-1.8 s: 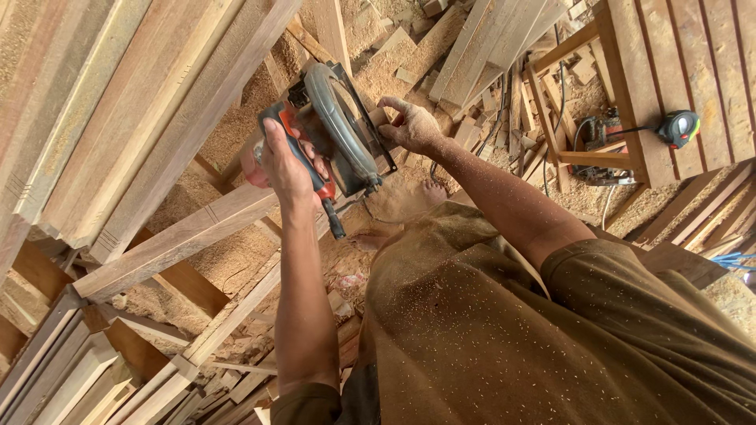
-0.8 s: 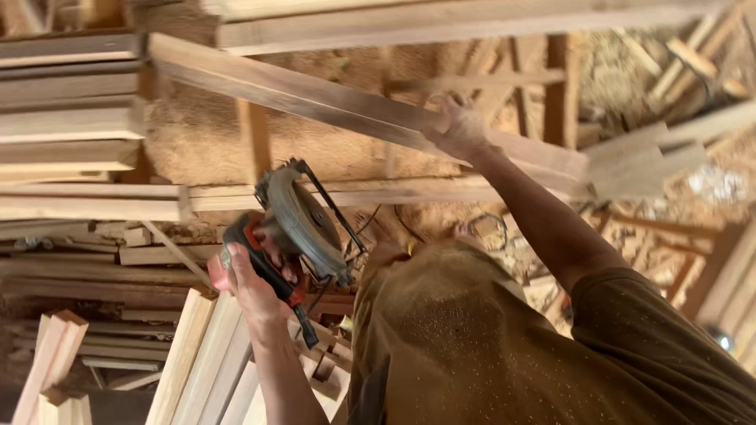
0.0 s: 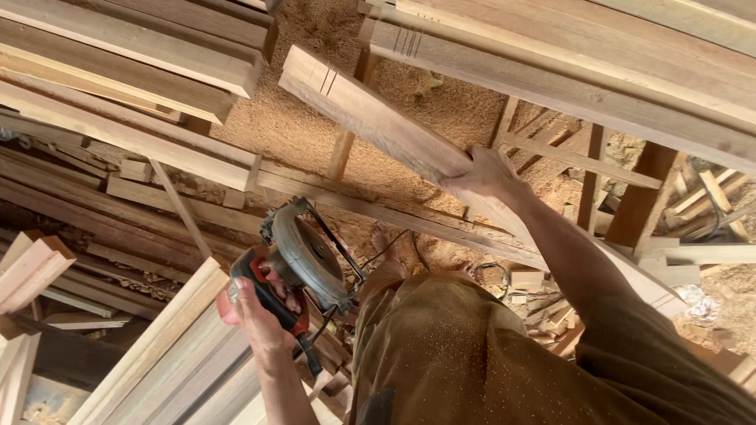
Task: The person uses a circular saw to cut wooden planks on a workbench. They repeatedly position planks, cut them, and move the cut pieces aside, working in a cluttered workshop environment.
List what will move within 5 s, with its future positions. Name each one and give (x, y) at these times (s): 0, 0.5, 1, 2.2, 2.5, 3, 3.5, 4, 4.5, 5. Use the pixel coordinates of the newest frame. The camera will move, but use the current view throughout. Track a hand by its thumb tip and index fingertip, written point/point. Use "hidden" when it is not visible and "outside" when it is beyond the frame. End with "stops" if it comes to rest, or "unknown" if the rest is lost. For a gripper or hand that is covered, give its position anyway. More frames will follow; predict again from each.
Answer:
red and grey circular saw: (289, 269) (325, 293) (343, 318) (335, 281) (427, 270) (522, 264) (528, 263) (529, 262) (531, 260) (531, 256)
long wooden plank with kerf cuts: (455, 171) (752, 251) hidden (528, 204) (514, 203) (505, 202) (513, 205) stops
left hand: (236, 279)/(260, 260) (265, 310)/(293, 289) (284, 327)/(304, 301) (301, 286)/(311, 258) (405, 263)/(411, 237) (508, 247)/(507, 251) (510, 240)/(508, 250) (515, 239)/(508, 250) stops
right hand: (439, 188)/(459, 153) (724, 171)/outside unknown

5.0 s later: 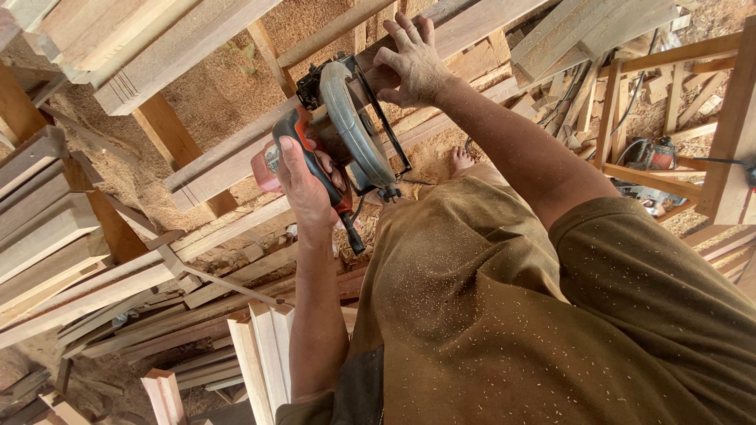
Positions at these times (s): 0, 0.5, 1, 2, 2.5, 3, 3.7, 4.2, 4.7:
red and grey circular saw: (333, 139) (331, 136) (324, 131) (313, 116) (303, 80) (333, 155) (314, 116) (302, 82) (261, 198)
long wooden plank with kerf cuts: (358, 80) (357, 81) (355, 81) (353, 83) (360, 79) (363, 79) (362, 79) (364, 70) (367, 65)
left hand: (283, 143)/(313, 147) (278, 140)/(309, 143) (272, 133)/(304, 139) (255, 111)/(291, 122) (236, 67)/(275, 85) (278, 154)/(304, 141) (254, 110)/(288, 117) (235, 59)/(273, 73) (204, 208)/(236, 175)
right hand: (383, 96)/(377, 61) (383, 98)/(377, 63) (382, 99)/(375, 65) (381, 100)/(376, 66) (387, 96)/(379, 63) (385, 98)/(379, 64) (386, 101)/(382, 67) (392, 92)/(385, 59) (381, 92)/(366, 32)

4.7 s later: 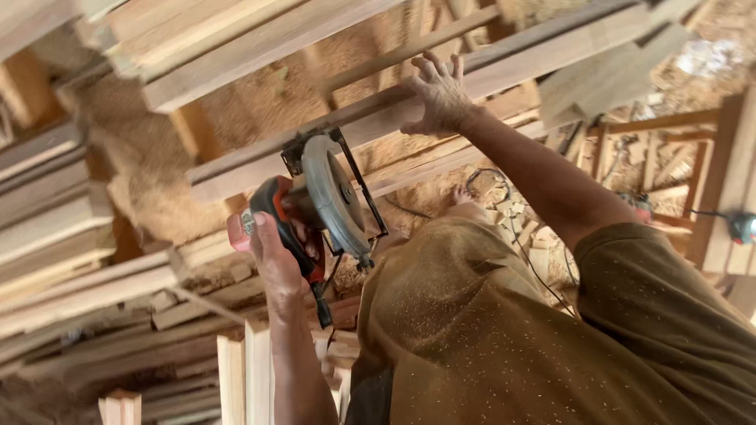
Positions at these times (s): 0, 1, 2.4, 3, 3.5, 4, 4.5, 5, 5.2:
red and grey circular saw: (307, 210) (238, 251) (237, 238) (243, 233) (238, 234) (237, 231) (230, 228) (229, 222) (226, 219)
long wooden plank with kerf cuts: (396, 109) (443, 107) (432, 122) (430, 124) (430, 124) (431, 124) (434, 123) stops
left hand: (260, 212)/(285, 187) (195, 257)/(230, 239) (195, 247)/(228, 227) (198, 238)/(221, 215) (195, 243)/(213, 215) (191, 240)/(211, 213) (185, 234)/(221, 222) (183, 226)/(217, 226) (179, 223)/(215, 224)
right hand: (405, 133)/(398, 82) (318, 191)/(305, 157) (313, 188)/(301, 162) stops

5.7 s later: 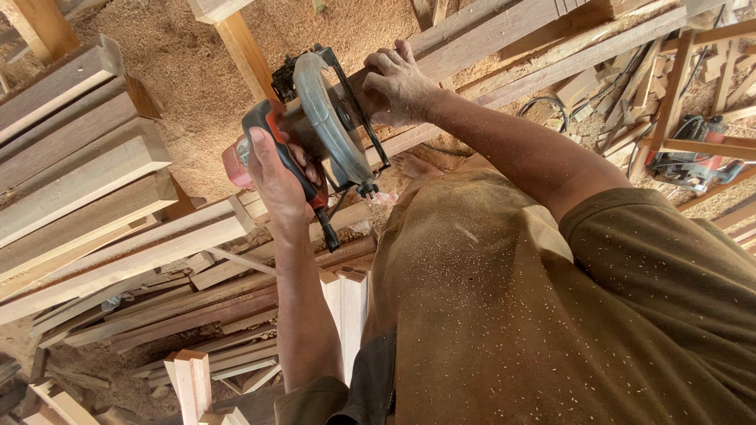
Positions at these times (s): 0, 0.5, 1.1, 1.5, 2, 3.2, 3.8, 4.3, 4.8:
red and grey circular saw: (302, 131) (297, 132) (310, 159) (291, 129) (294, 160) (375, 173) (593, 52) (640, 3) outside
long wooden plank with kerf cuts: (548, 7) outside (554, 1) outside outside hidden (384, 40) (396, 44) (401, 43)
left hand: (249, 132)/(284, 133) (243, 133)/(277, 130) (260, 164)/(274, 135) (236, 127)/(275, 118) (233, 167)/(261, 142) (322, 191)/(332, 153) (555, 48)/(566, 49) outside/(607, 4) outside/(603, 2)
right hand: (378, 117)/(366, 86) (382, 116)/(365, 83) (387, 117)/(369, 83) (387, 115)/(369, 85) (439, 99)/(410, 38) unknown

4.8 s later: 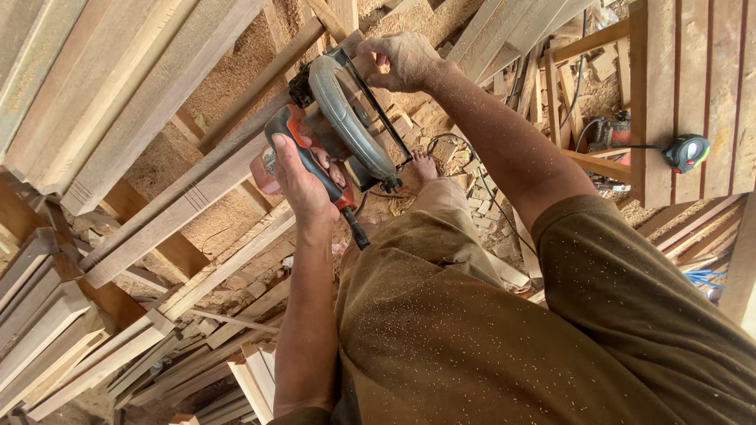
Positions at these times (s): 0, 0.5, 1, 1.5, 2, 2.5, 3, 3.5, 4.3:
red and grey circular saw: (330, 135) (328, 131) (327, 129) (325, 125) (321, 119) (317, 111) (312, 102) (304, 91) (292, 66)
left hand: (273, 140)/(306, 142) (271, 139)/(304, 140) (276, 138)/(306, 139) (270, 134)/(303, 137) (266, 127)/(300, 131) (258, 117)/(291, 123) (253, 106)/(289, 113) (240, 83)/(279, 94) (220, 53)/(260, 72)

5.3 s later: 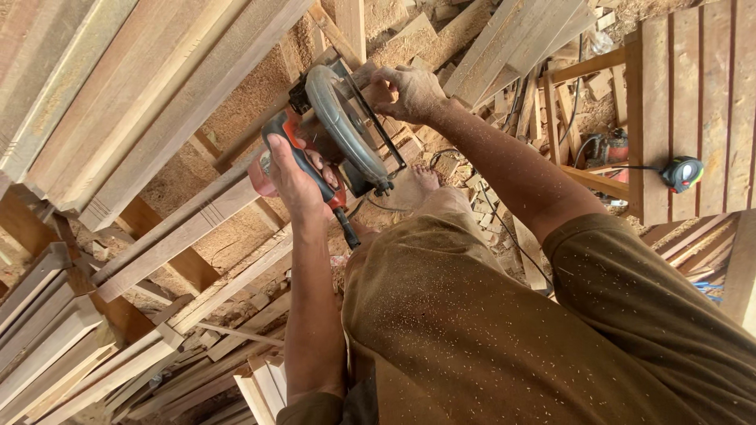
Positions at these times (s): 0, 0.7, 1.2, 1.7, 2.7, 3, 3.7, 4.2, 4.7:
red and grey circular saw: (326, 142) (307, 106) (301, 171) (215, 282) (186, 311) (195, 290) (188, 282) stops
long wooden plank with kerf cuts: (222, 201) (221, 201) (220, 198) (238, 177) (244, 158) (231, 133) (231, 140) (235, 136) (246, 132)
left hand: (266, 138)/(299, 144) (239, 93)/(274, 107) (242, 179)/(276, 171) (162, 312)/(185, 299) (152, 344)/(166, 317) (163, 324)/(173, 300) (152, 319)/(173, 293) (144, 320)/(169, 297) (143, 317)/(166, 290)
right hand: (377, 112)/(376, 81) (380, 112)/(376, 79) (380, 105)/(377, 76) (397, 85)/(390, 56) (267, 183)/(234, 131) (252, 162)/(225, 98) (253, 162)/(220, 113) (277, 143)/(221, 128) (285, 139)/(237, 120)

